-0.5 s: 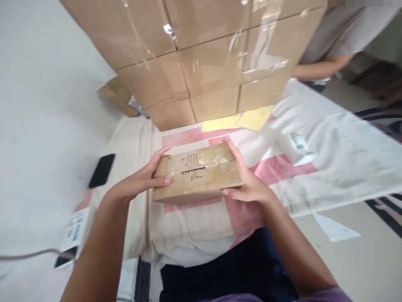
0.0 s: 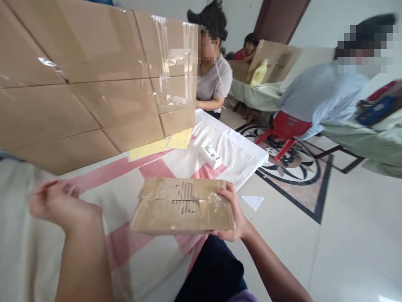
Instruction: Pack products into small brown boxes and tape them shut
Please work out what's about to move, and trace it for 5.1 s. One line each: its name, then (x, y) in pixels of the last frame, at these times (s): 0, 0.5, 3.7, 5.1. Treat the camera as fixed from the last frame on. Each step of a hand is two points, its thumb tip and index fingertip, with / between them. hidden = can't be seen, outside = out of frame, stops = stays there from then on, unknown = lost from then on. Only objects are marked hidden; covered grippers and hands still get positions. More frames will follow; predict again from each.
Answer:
small taped brown box with printed markings: (183, 206) (265, 166) (207, 112) (207, 112)
left hand: (73, 178)/(61, 181) (137, 171)/(127, 173) outside outside
right hand: (213, 238)/(217, 191) (276, 182)/(298, 172) outside outside

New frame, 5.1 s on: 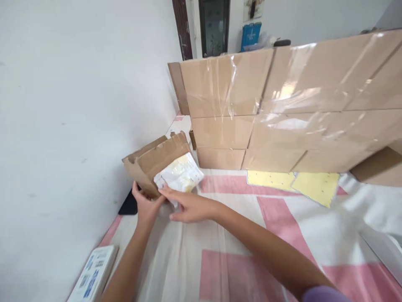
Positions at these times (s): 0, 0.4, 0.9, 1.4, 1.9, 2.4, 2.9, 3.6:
white and yellow product pouch: (180, 176) outside outside hidden hidden hidden hidden hidden
left hand: (167, 191)/(138, 180) outside/(203, 240) outside/(219, 260) outside/(244, 286) outside/(244, 285) outside outside/(222, 273) outside
right hand: (171, 215)/(160, 187) outside/(262, 284) outside unknown

